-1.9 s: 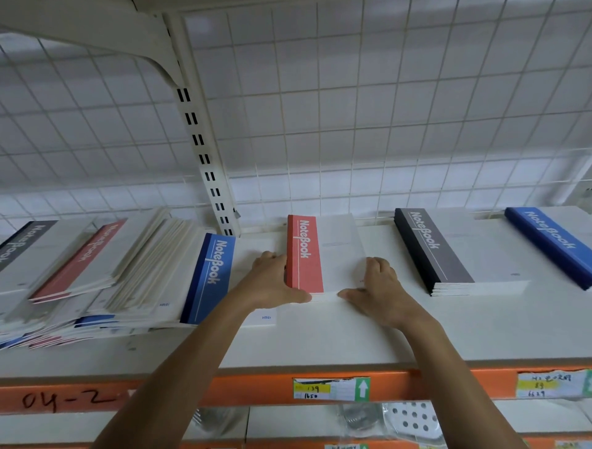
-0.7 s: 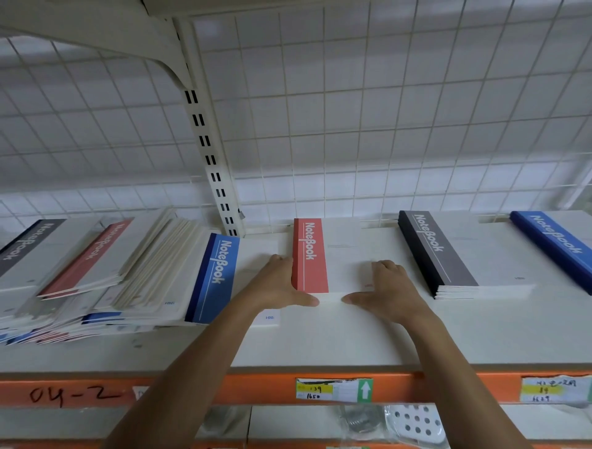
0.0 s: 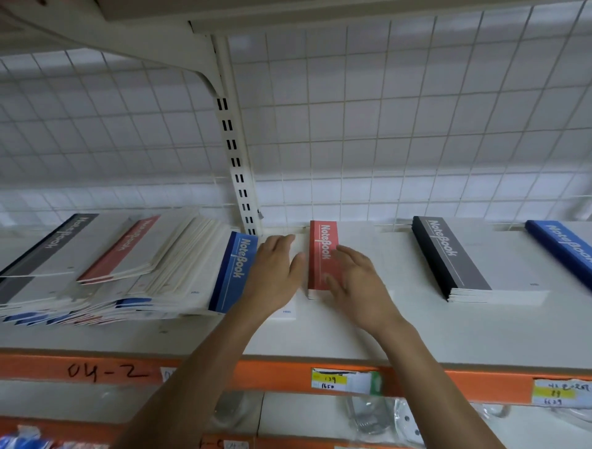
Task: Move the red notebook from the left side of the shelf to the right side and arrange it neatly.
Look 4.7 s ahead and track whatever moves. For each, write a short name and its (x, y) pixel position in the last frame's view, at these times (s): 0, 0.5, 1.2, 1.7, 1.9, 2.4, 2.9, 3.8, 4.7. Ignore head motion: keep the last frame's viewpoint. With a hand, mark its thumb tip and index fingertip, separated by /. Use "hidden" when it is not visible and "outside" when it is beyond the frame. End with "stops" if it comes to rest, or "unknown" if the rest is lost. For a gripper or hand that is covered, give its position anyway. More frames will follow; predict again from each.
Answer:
bunch of red and white notebooks: (137, 246) (137, 246) (217, 263) (230, 279) (232, 277) (236, 280) (243, 276) (361, 263) (368, 241)
left hand: (301, 249)/(292, 229) (184, 259)/(150, 235) (209, 266)/(216, 274) (170, 259)/(161, 258) (211, 259)/(210, 254) (172, 265)/(152, 257) (264, 301)/(253, 295) (319, 276)/(321, 264) (326, 279)/(319, 260)
right hand: (324, 269)/(330, 242) (227, 289)/(227, 263) (228, 265)/(214, 269) (250, 288)/(232, 273) (249, 265)/(232, 268) (260, 288)/(249, 281) (259, 268)/(243, 274) (384, 288)/(380, 261) (390, 287)/(397, 262)

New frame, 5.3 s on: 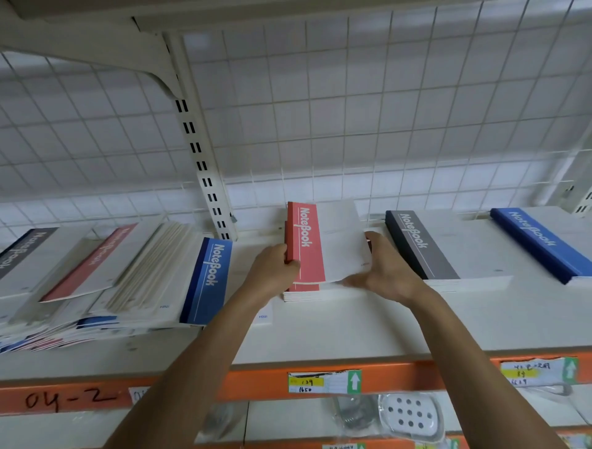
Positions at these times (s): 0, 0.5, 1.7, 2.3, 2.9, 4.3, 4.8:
bunch of red and white notebooks: (327, 243) (324, 252) (322, 254) (322, 254) (322, 254) hidden hidden
red and white notebook: (104, 260) (104, 260) (104, 260) (104, 260) (155, 267) (324, 250) (321, 251)
left hand: (296, 257)/(301, 251) (295, 267)/(299, 267) (294, 257)/(273, 244) (152, 278)/(115, 263) (184, 291)/(181, 289) (311, 288)/(302, 255) (309, 289)/(299, 255)
right hand: (332, 285)/(348, 242) (335, 290)/(355, 252) (319, 262)/(338, 226) (199, 309)/(206, 272) (210, 285)/(209, 289) (341, 258)/(353, 248) (337, 261)/(351, 258)

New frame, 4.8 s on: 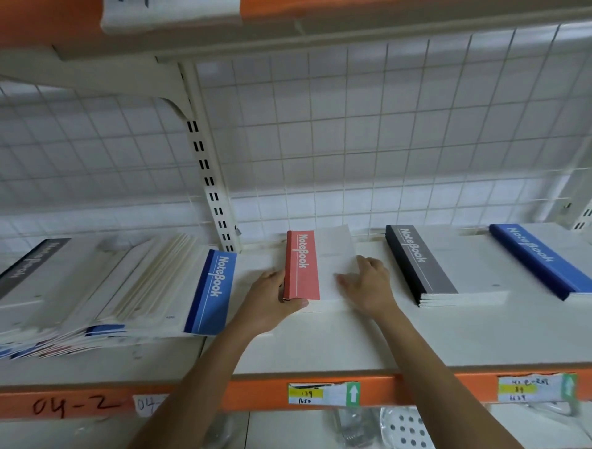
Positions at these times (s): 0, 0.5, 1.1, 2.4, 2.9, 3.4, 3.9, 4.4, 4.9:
blue and white notebooks: (232, 291) (232, 291) (236, 290) (282, 274) (448, 263) outside outside outside outside
left hand: (310, 301)/(300, 267) (309, 303)/(301, 276) (263, 303)/(215, 286) (240, 302)/(225, 286) (443, 300)/(410, 255) (586, 316)/(545, 244) outside/(559, 262) outside/(559, 262) (586, 291)/(549, 262)
right hand: (337, 274)/(351, 271) (328, 301)/(356, 281) (306, 286)/(328, 249) (328, 322)/(341, 284) (455, 323)/(476, 276) outside outside outside outside

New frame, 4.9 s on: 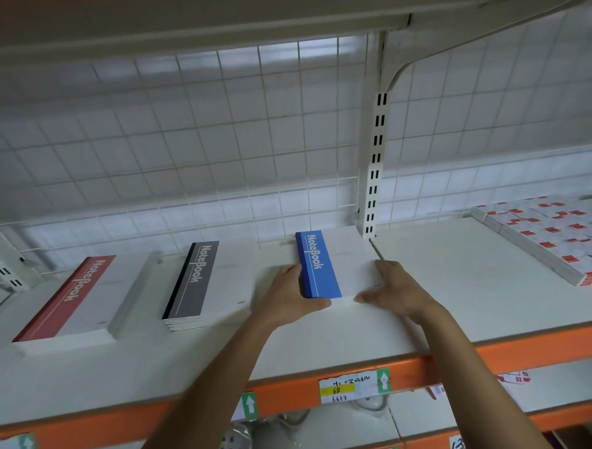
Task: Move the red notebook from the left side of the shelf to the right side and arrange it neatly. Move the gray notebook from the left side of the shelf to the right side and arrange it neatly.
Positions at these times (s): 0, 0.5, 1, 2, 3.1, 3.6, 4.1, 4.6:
blue and white notebooks: (338, 264) (338, 264) (338, 243) stops
left hand: (328, 300)/(313, 271) (331, 305)/(311, 278) (274, 269)/(265, 247) outside outside outside outside outside
right hand: (353, 299)/(370, 284) (354, 303)/(370, 279) (292, 276)/(303, 242) outside outside outside outside outside

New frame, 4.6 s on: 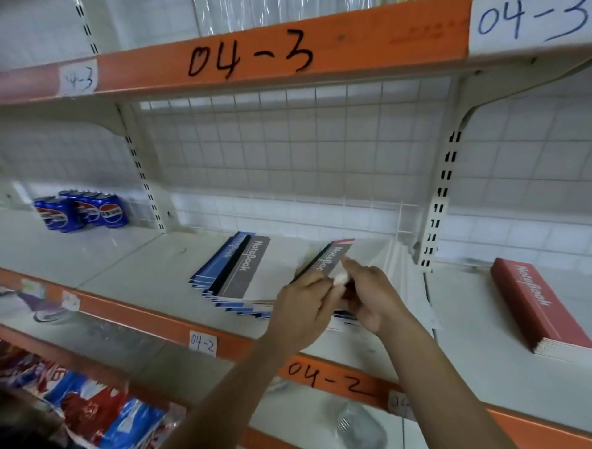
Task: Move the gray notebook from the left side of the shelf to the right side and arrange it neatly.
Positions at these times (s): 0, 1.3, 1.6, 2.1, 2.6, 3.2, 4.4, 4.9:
bunch of gray and white notebooks: (347, 264) (350, 278) (350, 279) (392, 268) (510, 275) (538, 319) outside outside
left hand: (337, 283)/(338, 287) (285, 299)/(280, 263) (297, 272)/(302, 262) (421, 288)/(413, 273) (487, 281)/(492, 270) (531, 343)/(539, 336) outside outside
right hand: (341, 267)/(328, 277) (374, 290)/(366, 280) (374, 289)/(365, 279) (417, 284)/(408, 266) (576, 320)/(575, 287) outside outside outside

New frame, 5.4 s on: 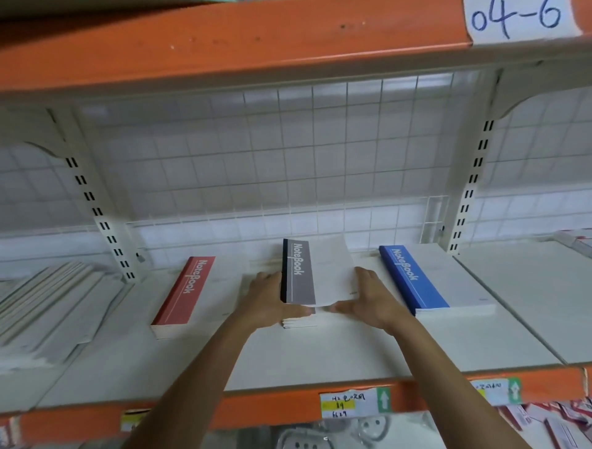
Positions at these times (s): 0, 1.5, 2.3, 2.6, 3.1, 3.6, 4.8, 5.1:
bunch of gray and white notebooks: (319, 270) (319, 280) (339, 274) (339, 274) hidden hidden hidden hidden
gray and white notebook: outside outside outside outside outside (13, 298) (23, 319) (14, 324)
left hand: (315, 313)/(299, 275) (310, 318)/(296, 284) (139, 321)/(134, 294) (4, 332)/(9, 294) outside outside outside outside
right hand: (321, 305)/(344, 274) (323, 306)/(349, 276) (144, 323)/(156, 285) (18, 341)/(37, 303) outside outside outside outside

